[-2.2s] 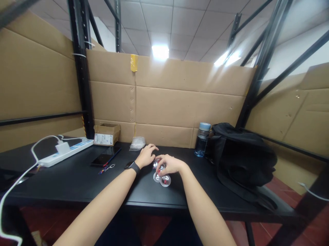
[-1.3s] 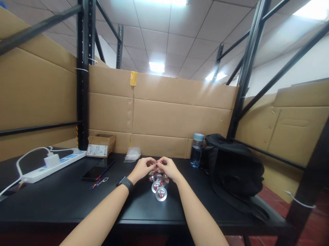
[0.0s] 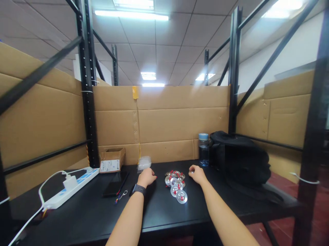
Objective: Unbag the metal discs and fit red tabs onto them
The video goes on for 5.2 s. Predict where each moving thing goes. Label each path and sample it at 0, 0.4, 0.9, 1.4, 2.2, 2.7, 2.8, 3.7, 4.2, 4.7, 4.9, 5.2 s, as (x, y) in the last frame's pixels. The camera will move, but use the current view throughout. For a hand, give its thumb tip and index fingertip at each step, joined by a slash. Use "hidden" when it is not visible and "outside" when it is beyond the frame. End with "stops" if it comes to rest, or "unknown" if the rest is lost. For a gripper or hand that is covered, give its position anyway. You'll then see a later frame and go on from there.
shiny metal disc: (182, 197) (183, 198) (182, 197) (182, 196) (183, 196) (187, 198) (187, 198) (181, 185) (180, 178) (184, 169) (192, 167) (192, 172)
small red tab: (182, 198) (183, 197) (183, 196) (182, 196) (184, 196) (187, 197) (186, 198) (180, 183) (177, 176) (167, 168) (159, 173) (156, 178)
right hand: (191, 174)/(189, 172) (189, 173)/(187, 170) (187, 169)/(185, 166) (188, 166)/(187, 164) (186, 169)/(185, 167) (184, 170)/(184, 169) (184, 170)/(184, 169) (181, 168)/(180, 167) (179, 182)/(174, 172) (182, 170)/(181, 164) (190, 169)/(190, 163) (191, 175)/(191, 169)

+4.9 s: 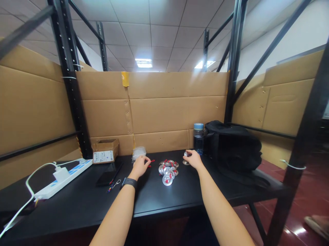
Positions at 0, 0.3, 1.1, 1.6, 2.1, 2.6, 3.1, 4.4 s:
shiny metal disc: (186, 156) (185, 161) (185, 163) (185, 163) hidden hidden hidden hidden
shiny metal disc: (167, 180) (167, 180) (168, 179) (168, 172) (168, 172) (168, 172) (186, 157) hidden
small red tab: (168, 181) (168, 181) (166, 176) (164, 167) (165, 167) (165, 164) (148, 165) hidden
shiny metal disc: hidden hidden hidden (177, 181) (177, 181) (177, 181) (177, 181) (176, 173)
left hand: (149, 161)/(150, 162) (147, 165)/(147, 166) (169, 182)/(167, 180) (164, 168)/(164, 169) (165, 167)/(164, 167) (163, 167)/(164, 167) (146, 165)/(148, 164) (176, 172)/(178, 172)
right hand: (184, 157)/(185, 152) (185, 164)/(185, 158) (184, 163)/(184, 160) (183, 153)/(182, 152) (167, 172)/(164, 161) (167, 168)/(166, 159) (184, 157)/(186, 155) (178, 159)/(177, 158)

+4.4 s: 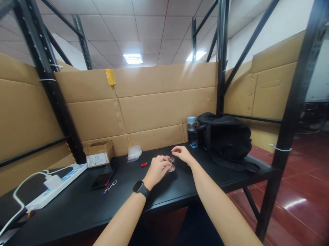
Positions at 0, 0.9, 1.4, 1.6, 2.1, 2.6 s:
shiny metal disc: (170, 167) (168, 161) (168, 164) (166, 164) (167, 161) (170, 151)
small red tab: hidden (165, 158) (165, 160) (164, 162) (162, 159) (154, 154)
left hand: (171, 166)/(173, 167) (164, 162)/(166, 161) (166, 163)/(165, 164) (165, 162)/(164, 164) (162, 160)/(163, 161) (152, 157)/(154, 156)
right hand: (173, 154)/(172, 153) (166, 157)/(168, 156) (166, 159)/(167, 159) (166, 164)/(164, 159) (164, 166)/(162, 158) (169, 156)/(167, 148)

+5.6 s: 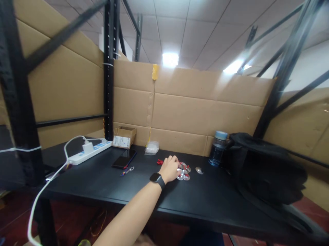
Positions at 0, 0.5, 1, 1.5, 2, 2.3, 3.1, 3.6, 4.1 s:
shiny metal disc: (180, 176) (180, 176) (183, 178) (184, 183) (185, 183) (186, 171) (179, 164) (193, 158) (196, 167)
small red tab: hidden (182, 178) hidden hidden hidden (185, 166) (178, 160) (164, 159) (162, 161)
left hand: (182, 170)/(181, 168) (182, 173)/(180, 169) (185, 183)/(183, 180) (185, 185)/(181, 183) (186, 183)/(185, 186) (184, 166)/(184, 168) (177, 162)/(176, 161) (163, 158)/(164, 157) (159, 161)/(161, 160)
right hand: outside/(124, 245) (184, 169)/(180, 164) (196, 157)/(193, 155) (189, 157)/(187, 154) (189, 157)/(186, 156) (185, 156)/(182, 154) (178, 167)/(176, 157) (190, 160)/(191, 157) (194, 169)/(197, 165)

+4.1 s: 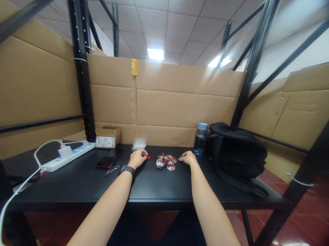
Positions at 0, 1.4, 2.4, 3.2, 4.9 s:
shiny metal disc: (181, 159) hidden (175, 156) (160, 155) (184, 160)
small red tab: (148, 156) (148, 157) (149, 157) (157, 153) (149, 157)
left hand: (145, 157)/(147, 156) (146, 156)/(148, 155) (146, 156)/(149, 156) (159, 154)/(159, 155) (147, 158)/(147, 157)

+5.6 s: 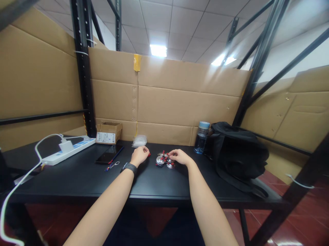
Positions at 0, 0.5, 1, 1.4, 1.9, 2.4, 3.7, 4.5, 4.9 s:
shiny metal disc: (170, 161) (170, 161) (168, 156) (165, 159) (163, 158) (163, 157) (180, 152) (182, 158) (183, 159)
small red tab: (169, 156) (171, 158) (170, 154) (163, 155) (164, 155) (162, 155) (149, 150) (149, 154) hidden
left hand: (147, 153)/(148, 153) (148, 153)/(149, 153) (155, 153)/(156, 155) (162, 156)/(162, 155) (162, 156)/(162, 157) (162, 156)/(162, 156) (146, 152)/(148, 151) (147, 153)/(148, 153) (163, 159)/(163, 159)
right hand: (169, 158)/(168, 157) (170, 160)/(172, 160) (170, 152)/(170, 154) (165, 154)/(165, 154) (163, 160)/(163, 153) (162, 163)/(160, 152) (179, 156)/(180, 148) (182, 160)/(182, 156) (184, 159)/(183, 157)

